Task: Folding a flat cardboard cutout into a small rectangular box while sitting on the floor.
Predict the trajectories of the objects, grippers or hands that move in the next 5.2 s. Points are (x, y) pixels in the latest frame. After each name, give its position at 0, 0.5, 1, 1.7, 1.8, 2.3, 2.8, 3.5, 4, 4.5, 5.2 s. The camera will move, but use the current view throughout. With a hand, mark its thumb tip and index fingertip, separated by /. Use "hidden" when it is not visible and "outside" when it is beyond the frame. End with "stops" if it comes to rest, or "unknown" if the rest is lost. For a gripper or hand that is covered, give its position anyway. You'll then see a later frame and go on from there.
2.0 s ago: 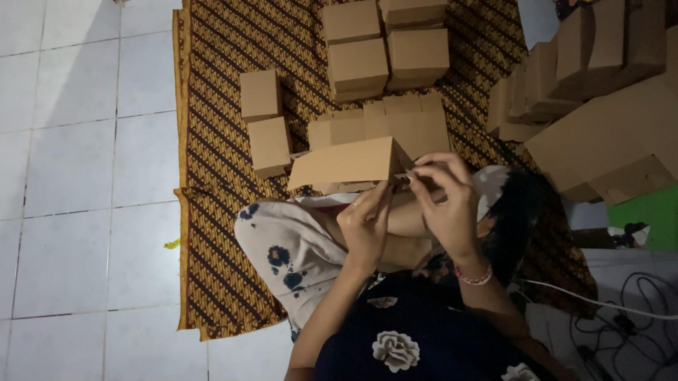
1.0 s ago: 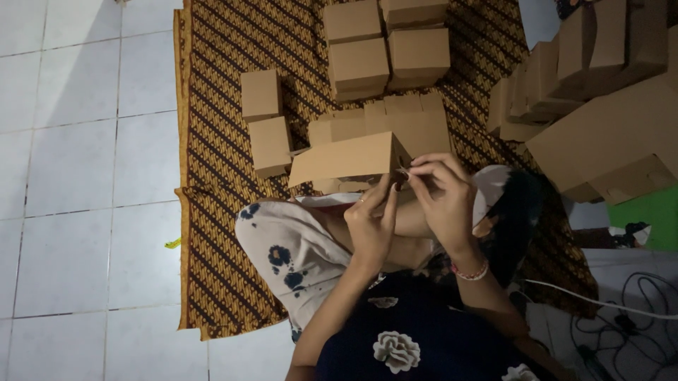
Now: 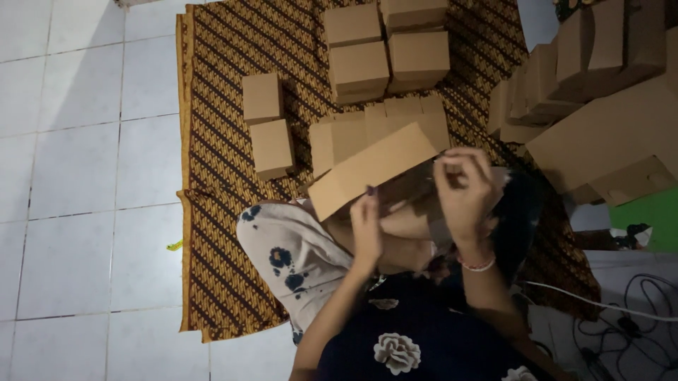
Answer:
brown cardboard box cutout: (379, 175) (411, 159) (386, 168) (382, 167) (383, 167) (387, 175) (387, 175) (380, 176) stops
left hand: (374, 192)/(383, 184) (364, 184)/(360, 167) (408, 209)/(404, 202) (412, 209)/(403, 217) (416, 212)/(406, 212) (423, 196)/(417, 192) (409, 186)/(408, 181) (406, 182)/(409, 170) (401, 182)/(406, 170) (400, 184)/(405, 181) (402, 184)/(407, 182)
right hand: (438, 157)/(439, 161) (478, 150)/(485, 149) (446, 178)/(451, 156) (403, 196)/(403, 195) (403, 196)/(404, 196) (423, 168)/(424, 171) (424, 170)/(434, 172) (418, 171)/(427, 175) (415, 171)/(424, 173) (405, 180)/(421, 180) (417, 178)/(418, 175)

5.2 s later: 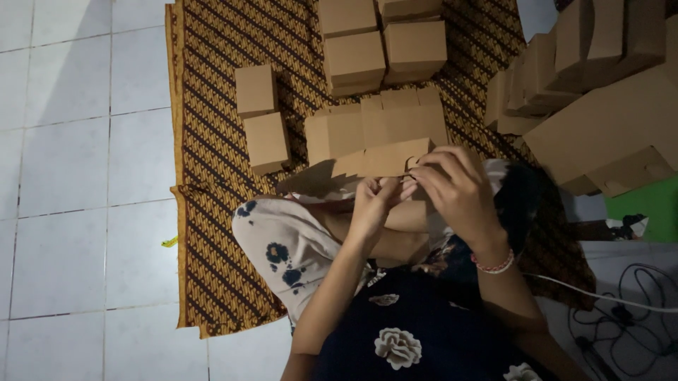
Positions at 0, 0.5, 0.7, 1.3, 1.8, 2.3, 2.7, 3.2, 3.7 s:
brown cardboard box cutout: (373, 167) (372, 167) (370, 167) (371, 167) (372, 170) (381, 178) (391, 189) (389, 185) (386, 180)
left hand: (399, 179)/(404, 176) (391, 180)/(394, 185) (390, 178)/(396, 181) (400, 181)/(397, 178) (412, 183)/(414, 183) (417, 195)/(411, 185) (351, 169)/(381, 173) (370, 179)/(368, 165) (392, 193)/(400, 170)
right hand: (414, 173)/(415, 170) (415, 170)/(415, 170) (415, 174)/(412, 170) (409, 182)/(416, 178) (405, 184)/(394, 168) (414, 178)/(400, 177) (435, 170)/(422, 169) (437, 167)/(425, 167) (431, 153)/(427, 150)

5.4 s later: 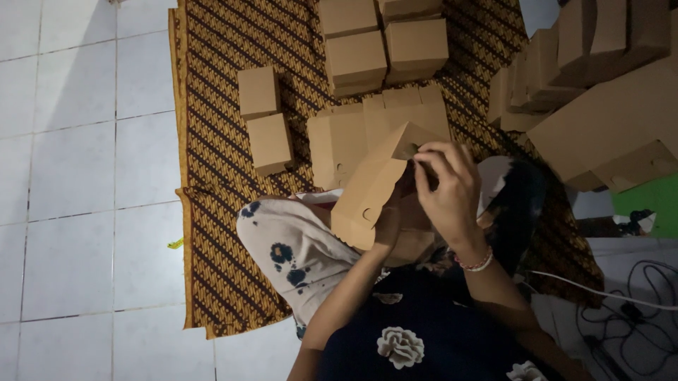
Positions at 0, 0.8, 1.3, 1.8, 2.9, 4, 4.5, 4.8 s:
brown cardboard box cutout: (386, 182) (383, 183) (384, 180) (382, 169) (379, 179) (400, 187) (400, 181) (399, 181)
left hand: (396, 201)/(401, 179) (370, 204)/(374, 182) (370, 191)/(380, 170) (404, 179)/(392, 162) (411, 190)/(410, 190) (391, 169)/(385, 165) (392, 173)/(388, 161) (397, 174)/(394, 163)
right hand: (419, 161)/(416, 160) (419, 162)/(415, 162) (418, 164)/(414, 162) (409, 172)/(405, 174) (407, 174)/(401, 173) (426, 160)/(426, 159) (417, 164)/(423, 165) (417, 164)/(422, 166)

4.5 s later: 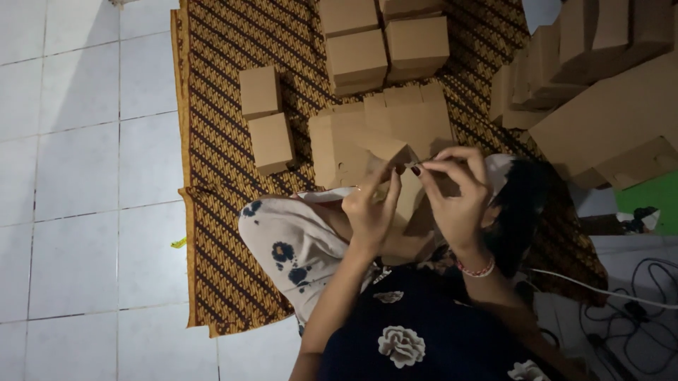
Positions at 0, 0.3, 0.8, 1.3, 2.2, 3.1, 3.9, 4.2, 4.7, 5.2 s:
brown cardboard box cutout: (400, 180) (399, 180) (396, 178) (394, 175) (391, 170) (385, 170) (410, 167) (411, 164) (382, 143) (376, 154)
left hand: (392, 172)/(388, 160) (397, 173)/(394, 162) (402, 177)/(401, 162) (399, 184)/(399, 165) (398, 178)/(393, 155) (410, 179)/(411, 153) (349, 160)/(349, 174) (351, 158)/(359, 153) (395, 175)/(389, 180) (412, 192)/(407, 183)
right hand: (417, 164)/(423, 164) (417, 163)/(422, 165) (419, 163)/(423, 163) (418, 163)/(424, 163) (416, 162)/(417, 162) (434, 158)/(434, 164) (475, 149)/(477, 152) (475, 150)/(477, 151) (477, 150)/(479, 134) (409, 178)/(407, 166)

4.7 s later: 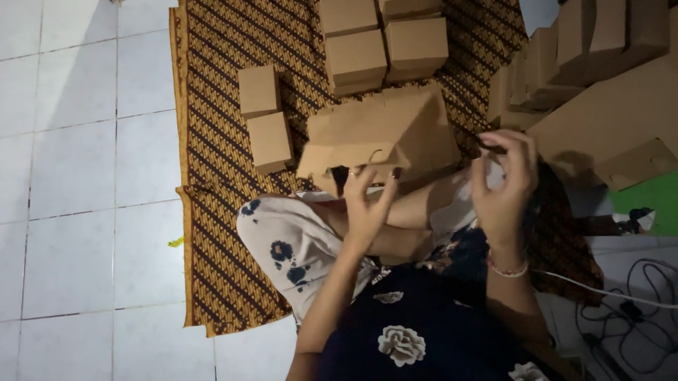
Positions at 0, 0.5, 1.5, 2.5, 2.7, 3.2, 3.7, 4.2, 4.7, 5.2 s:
brown cardboard box cutout: (383, 143) (377, 154) (380, 159) (376, 179) stops
left hand: (396, 176)/(390, 180) (412, 192)/(408, 183) (421, 190)/(413, 179) (399, 174)/(408, 170) (400, 174)/(408, 169) (399, 174)/(408, 170) (399, 173)/(406, 176) (404, 175)/(403, 167) (408, 180)/(407, 169) (402, 177)/(405, 171)
right hand: (479, 151)/(480, 135) (410, 178)/(408, 167) (419, 166)/(420, 162) (413, 161)/(415, 163) (414, 161)/(415, 163) (413, 164)/(415, 164) (411, 165)/(414, 166) (412, 162)/(415, 161) (416, 168)/(420, 167) (416, 166)/(422, 166)

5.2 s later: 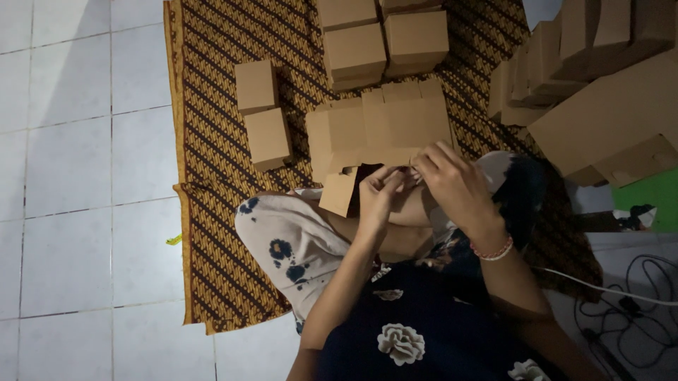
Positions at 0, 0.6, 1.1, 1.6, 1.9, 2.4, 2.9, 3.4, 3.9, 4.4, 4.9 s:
left hand: (402, 174)/(405, 168) (389, 165)/(400, 170) (396, 167)/(403, 157) (345, 160)/(370, 158) (344, 160)/(368, 163) (365, 150)/(371, 168) (385, 166)/(380, 166) (374, 163)/(386, 177) (366, 159)/(375, 164) (375, 155)/(381, 193) (391, 165)/(388, 171)
right hand: (416, 163)/(422, 162) (407, 162)/(416, 161) (427, 145)/(423, 144) (431, 146)/(421, 141) (434, 146)/(421, 143) (415, 168)/(413, 141) (416, 158)/(404, 135) (427, 153)/(407, 143) (420, 159)/(402, 158) (403, 167)/(399, 163) (401, 166)/(401, 163)

